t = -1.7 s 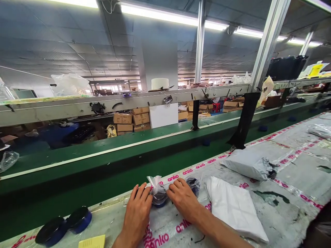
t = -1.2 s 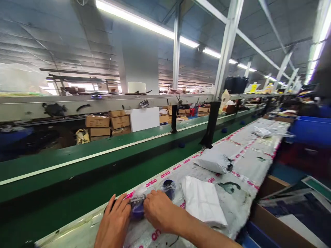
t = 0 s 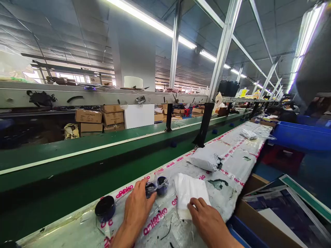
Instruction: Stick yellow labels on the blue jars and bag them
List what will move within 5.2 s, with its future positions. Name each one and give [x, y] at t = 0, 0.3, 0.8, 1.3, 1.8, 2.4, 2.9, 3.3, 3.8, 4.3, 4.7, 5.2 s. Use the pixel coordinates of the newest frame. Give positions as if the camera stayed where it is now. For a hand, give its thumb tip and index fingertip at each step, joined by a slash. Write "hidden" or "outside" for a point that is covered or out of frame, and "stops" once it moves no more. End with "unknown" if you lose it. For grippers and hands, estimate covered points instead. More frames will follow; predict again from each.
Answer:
blue jar: [105, 209] [105, 209] [105, 209] [105, 209] [105, 209] [104, 216] [99, 219] [104, 208] [129, 203] [131, 202] [135, 201] [131, 205]
clear plastic bag: hidden [187, 208] [177, 229] [108, 176] [104, 196] [107, 209] [103, 207] [106, 204] [129, 198] [131, 198] [135, 197] [133, 200]
clear plastic bag: hidden hidden hidden hidden hidden hidden hidden hidden hidden [187, 206] [187, 200] [126, 205]
left hand: [151, 191]/[148, 180] [153, 194]/[152, 182] [180, 214]/[175, 216] [92, 185]/[92, 189] [88, 210]/[90, 214] [84, 232]/[99, 224] [88, 231]/[94, 230] [95, 205]/[97, 212] [117, 187]/[118, 195] [131, 211]/[128, 189] [137, 208]/[131, 188] [127, 224]/[121, 225]
right hand: [196, 213]/[188, 209] [194, 210]/[192, 214] [176, 209]/[178, 213] [119, 175]/[116, 176] [118, 194]/[116, 197] [121, 215]/[117, 218] [116, 221]/[112, 230] [119, 187]/[117, 191] [179, 187]/[179, 187] [197, 212]/[188, 213] [189, 195]/[189, 201] [118, 220]/[127, 220]

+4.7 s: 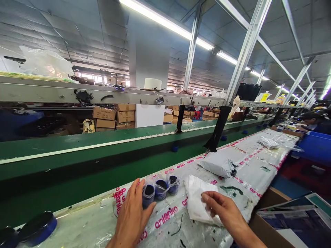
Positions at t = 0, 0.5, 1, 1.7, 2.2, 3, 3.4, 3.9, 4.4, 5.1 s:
blue jar: [38, 228] [38, 228] [38, 228] [38, 228] [33, 245] outside stops
clear plastic bag: [199, 200] [146, 194] [60, 206] [44, 214] [42, 228] [31, 216] [33, 214] [28, 213] [35, 211] [31, 212]
left hand: [150, 200]/[145, 182] [147, 210]/[141, 211] [29, 231]/[35, 228] outside/[15, 241] outside outside/[19, 228] outside/[21, 223] outside/[6, 239] [5, 226]/[13, 225] [25, 219]/[22, 214]
right hand: [202, 195]/[201, 201] [139, 206]/[146, 207] [68, 201]/[69, 203] [60, 216]/[53, 222] [63, 231]/[48, 244] [53, 204]/[52, 206] [47, 198]/[50, 202] [40, 205]/[46, 206] [58, 193]/[55, 199] [27, 212]/[39, 209]

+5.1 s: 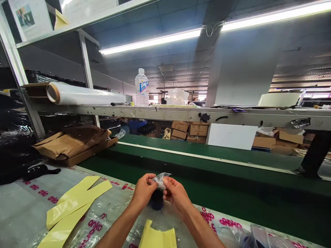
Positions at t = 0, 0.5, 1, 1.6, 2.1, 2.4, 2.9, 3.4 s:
blue jar: [157, 200] [157, 200] [157, 201] [159, 198] [160, 198] [161, 196] [165, 195] [164, 189]
clear plastic bag: [161, 180] [156, 180] [157, 194] [159, 200] [160, 199] [161, 191] [162, 190] [162, 187]
left hand: [158, 182]/[156, 178] [148, 186]/[151, 188] [145, 198]/[151, 201] [146, 206]/[153, 208] [151, 207]/[155, 208] [155, 198]/[155, 201] [162, 201]/[159, 205] [161, 194]/[159, 198]
right hand: [163, 180]/[164, 181] [165, 183]/[163, 184] [169, 197]/[165, 198] [168, 205]/[164, 207] [170, 206]/[167, 207] [170, 198]/[169, 201] [171, 194]/[171, 197] [170, 184]/[170, 186]

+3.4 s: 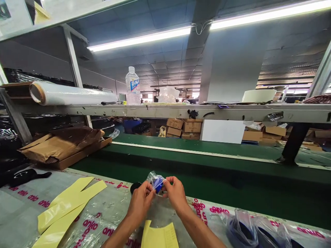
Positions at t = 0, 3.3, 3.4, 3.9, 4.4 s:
blue jar: [158, 185] [158, 199] stops
clear plastic bag: [156, 183] [156, 196] stops
clear plastic bag: hidden [204, 223] [201, 226] [194, 230] [153, 213]
left hand: [155, 189]/[153, 194] [214, 247]/[195, 238] [209, 244]/[193, 234] [192, 233]/[188, 221] [142, 203]/[139, 210]
right hand: [164, 179]/[164, 182] [205, 238]/[202, 243] [196, 239]/[198, 238] [189, 216]/[191, 224] [162, 201]/[167, 208]

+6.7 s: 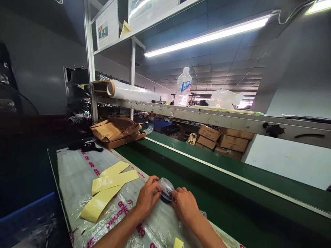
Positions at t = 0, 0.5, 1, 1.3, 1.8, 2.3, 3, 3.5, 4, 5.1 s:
blue jar: [166, 194] [167, 194] [170, 191] [170, 191] [170, 191] [169, 197] [166, 195] [157, 208] [158, 211] [173, 215]
clear plastic bag: [166, 187] [168, 189] [169, 177] [171, 174] [168, 182] [168, 191] [165, 193] [155, 199] [158, 205] [172, 208]
left hand: [156, 194]/[161, 193] [159, 195]/[162, 198] [166, 179]/[164, 182] [168, 177]/[166, 178] [160, 192]/[163, 192] [160, 199]/[162, 205] [159, 188]/[156, 187] [154, 189]/[155, 190] [156, 189]/[158, 184] [167, 224]/[174, 198]
right hand: [177, 199]/[174, 202] [173, 199]/[174, 201] [179, 189]/[176, 190] [176, 183]/[177, 185] [176, 191]/[177, 193] [170, 207]/[171, 205] [175, 178]/[172, 179] [157, 208]/[156, 204] [168, 195]/[166, 197] [175, 220]/[174, 215]

